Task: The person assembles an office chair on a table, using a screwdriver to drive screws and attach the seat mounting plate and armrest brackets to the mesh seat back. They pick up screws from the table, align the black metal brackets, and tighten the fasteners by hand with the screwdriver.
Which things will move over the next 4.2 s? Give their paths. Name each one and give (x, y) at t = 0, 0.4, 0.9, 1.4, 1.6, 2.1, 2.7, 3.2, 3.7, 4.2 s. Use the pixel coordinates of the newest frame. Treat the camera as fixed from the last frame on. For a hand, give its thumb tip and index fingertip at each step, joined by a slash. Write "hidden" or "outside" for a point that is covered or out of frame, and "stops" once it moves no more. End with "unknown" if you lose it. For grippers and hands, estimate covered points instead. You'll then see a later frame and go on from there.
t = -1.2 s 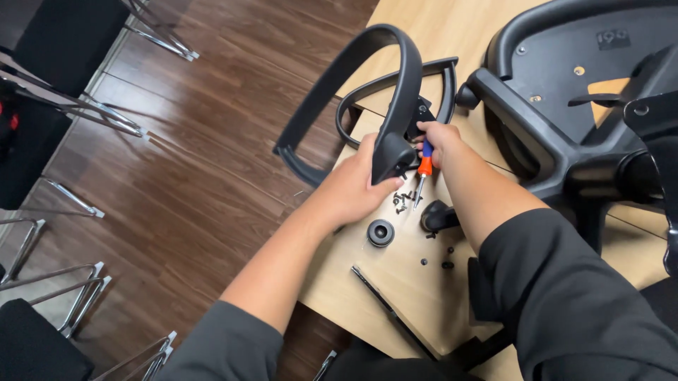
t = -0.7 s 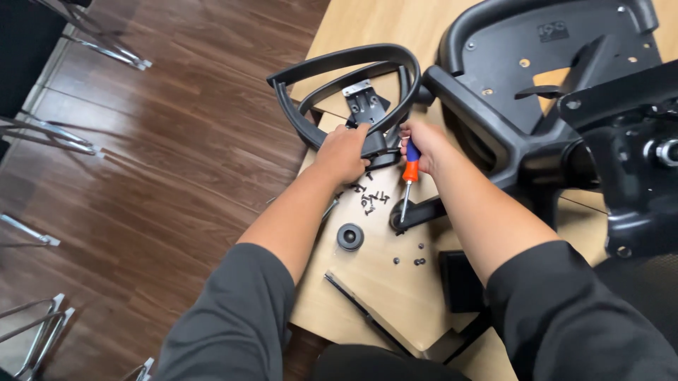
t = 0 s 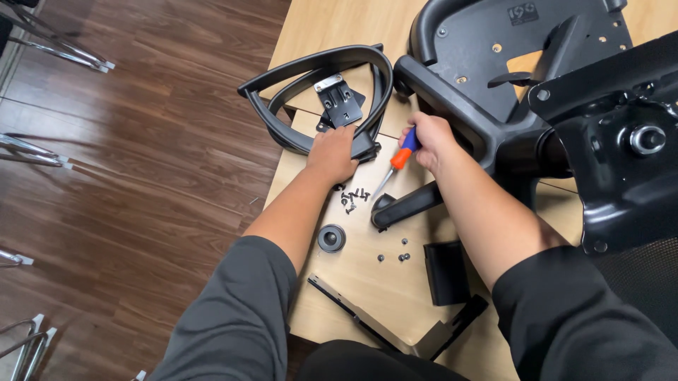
left hand: (354, 164)/(351, 133) (359, 164)/(349, 125) (365, 175)/(357, 134) (423, 229)/(422, 199) (443, 256)/(445, 226) (511, 331)/(501, 276) (523, 332)/(513, 268) (523, 334)/(510, 265) (523, 331)/(510, 263) unknown
right hand: (410, 118)/(409, 123) (410, 131)/(411, 136) (406, 147)/(421, 129) (487, 259)/(496, 240) (516, 284)/(527, 263) (551, 340)/(609, 303) (556, 342)/(634, 303) (555, 339)/(632, 299) (558, 335)/(633, 297) (563, 332)/(634, 295)

